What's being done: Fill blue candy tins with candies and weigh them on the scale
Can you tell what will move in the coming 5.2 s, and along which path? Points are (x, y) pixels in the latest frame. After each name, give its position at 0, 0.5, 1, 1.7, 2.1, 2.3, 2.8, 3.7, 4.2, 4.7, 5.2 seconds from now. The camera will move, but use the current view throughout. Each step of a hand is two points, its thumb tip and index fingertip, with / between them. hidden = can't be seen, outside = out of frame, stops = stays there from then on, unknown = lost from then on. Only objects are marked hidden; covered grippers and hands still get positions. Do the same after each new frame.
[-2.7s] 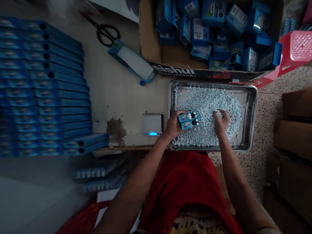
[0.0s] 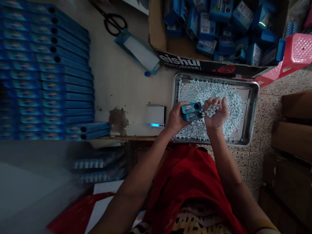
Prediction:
pair of blue candy tins: (192, 112) (191, 111) (184, 107) (184, 109) (180, 111) (183, 114) (192, 117) (160, 119) (170, 118) (191, 114) (188, 114)
left hand: (191, 119)/(188, 105) (191, 119)/(189, 104) (189, 116)/(184, 100) (191, 118)/(184, 103) (185, 123)/(182, 105) (188, 125)/(184, 108) (192, 128)/(190, 111) (171, 132)/(163, 110) (179, 130)/(169, 110) (193, 122)/(188, 108) (189, 124)/(186, 108)
right hand: (228, 94)/(214, 106) (212, 85)/(206, 103) (228, 101)/(226, 106) (195, 106)/(190, 116) (200, 108)/(203, 103) (201, 106)/(204, 109) (212, 96)/(210, 110) (210, 116)/(214, 113) (217, 103)/(214, 108) (217, 102)/(208, 114) (213, 90)/(207, 104)

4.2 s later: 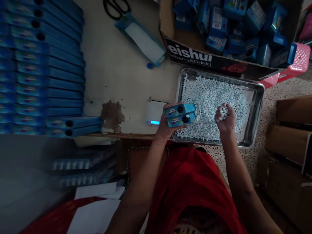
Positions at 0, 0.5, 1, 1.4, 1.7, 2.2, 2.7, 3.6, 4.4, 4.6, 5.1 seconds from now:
pair of blue candy tins: (179, 115) (200, 112) (197, 112) (183, 112) (145, 112) (135, 102) (112, 74) stops
pair of blue candy tins: hidden hidden hidden hidden hidden hidden hidden hidden (191, 13) (192, 13) (187, 19)
left hand: (187, 129)/(176, 106) (199, 120)/(196, 105) (195, 122)/(194, 105) (188, 125)/(182, 104) (161, 123)/(146, 104) (146, 109)/(130, 97) (115, 97)/(91, 90) (117, 72)/(112, 67) (187, 25)/(195, 0) (191, 26)/outside (182, 22)/(190, 15)
right hand: (228, 102)/(222, 108) (237, 99)/(221, 113) (230, 87)/(219, 103) (229, 98)/(227, 102) (231, 108)/(230, 110) (222, 111)/(223, 112) (231, 110)/(238, 108) (232, 113)/(236, 109) (226, 85)/(225, 83) (219, 54)/(216, 57) (200, 30)/(197, 21)

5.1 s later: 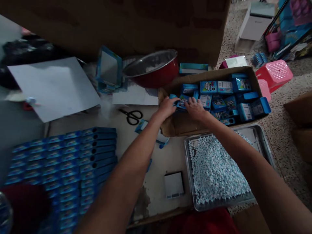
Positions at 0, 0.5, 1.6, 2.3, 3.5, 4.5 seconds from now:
pair of blue candy tins: (178, 103) (162, 109) (210, 157) (206, 180) (221, 171) (218, 171)
left hand: (176, 108)/(180, 100) (170, 113)/(148, 97) (212, 162)/(202, 146) (212, 189)/(206, 174) (221, 179)/(220, 166) (221, 175)/(216, 163)
right hand: (189, 110)/(186, 104) (186, 105)/(179, 96) (209, 171)/(212, 156) (245, 177)/(244, 167) (264, 173)/(240, 164) (250, 198)/(236, 203)

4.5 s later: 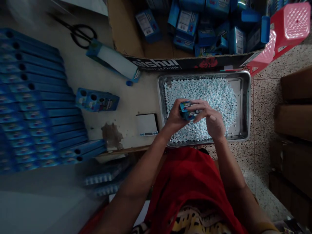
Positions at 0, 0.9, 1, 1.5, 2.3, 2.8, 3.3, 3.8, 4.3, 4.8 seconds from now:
pair of blue candy tins: (189, 111) (175, 110) (174, 113) (174, 112) (182, 113) (176, 116) (186, 120) (190, 121) (185, 115) (184, 118)
left hand: (193, 116)/(187, 102) (180, 120)/(171, 103) (181, 121)/(171, 105) (182, 119)/(170, 104) (182, 116)/(176, 104) (184, 122)/(171, 108) (186, 129)/(184, 113) (183, 127)/(188, 114) (193, 124)/(183, 106) (187, 127)/(181, 111)
right hand: (208, 117)/(194, 125) (201, 96)/(199, 98) (204, 95)/(197, 101) (191, 94)/(185, 105) (208, 113)/(192, 115) (194, 112)/(199, 105) (208, 103)/(202, 109) (219, 91)/(213, 101) (222, 106)/(221, 112) (201, 97)/(197, 113)

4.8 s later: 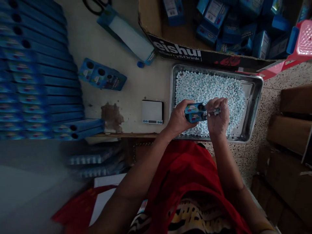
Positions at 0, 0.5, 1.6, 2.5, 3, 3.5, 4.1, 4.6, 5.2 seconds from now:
pair of blue candy tins: (195, 112) (197, 115) (196, 113) (185, 105) (135, 100) (84, 95) stops
pair of blue candy tins: hidden hidden hidden hidden hidden hidden (206, 5) (198, 8) outside
left hand: (197, 122)/(195, 105) (192, 120)/(196, 107) (197, 121)/(194, 104) (192, 116)/(178, 99) unknown
right hand: (228, 96)/(216, 110) (234, 90)/(226, 106) (207, 99)/(207, 99) (230, 104)/(228, 102) (228, 120)/(231, 117) (231, 120)/(234, 117) (229, 118)/(235, 122) (210, 104)/(214, 105) (222, 9)/outside

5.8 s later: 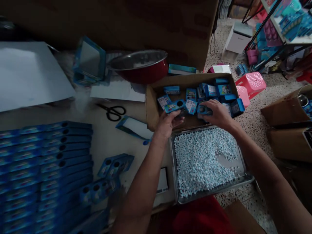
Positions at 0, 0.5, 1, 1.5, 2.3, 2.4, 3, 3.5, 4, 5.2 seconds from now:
pair of blue candy tins: (175, 107) (210, 144) (203, 164) (201, 185) (206, 157) (204, 156) (199, 163) (200, 163) (199, 163) (198, 161)
left hand: (180, 111)/(178, 111) (209, 145)/(204, 135) (208, 172)/(195, 156) (206, 191)/(197, 176) (210, 164)/(203, 149) (211, 169)/(201, 149) (201, 171)/(196, 159) (201, 171)/(197, 159) (199, 169)/(196, 157) (204, 170)/(196, 154)
right hand: (203, 116)/(200, 106) (212, 142)/(213, 139) (212, 176)/(209, 161) (203, 199)/(198, 172) (210, 140)/(208, 142) (215, 140)/(214, 142) (224, 152)/(215, 156) (224, 151)/(216, 157) (221, 158)/(212, 164) (211, 145)/(206, 146)

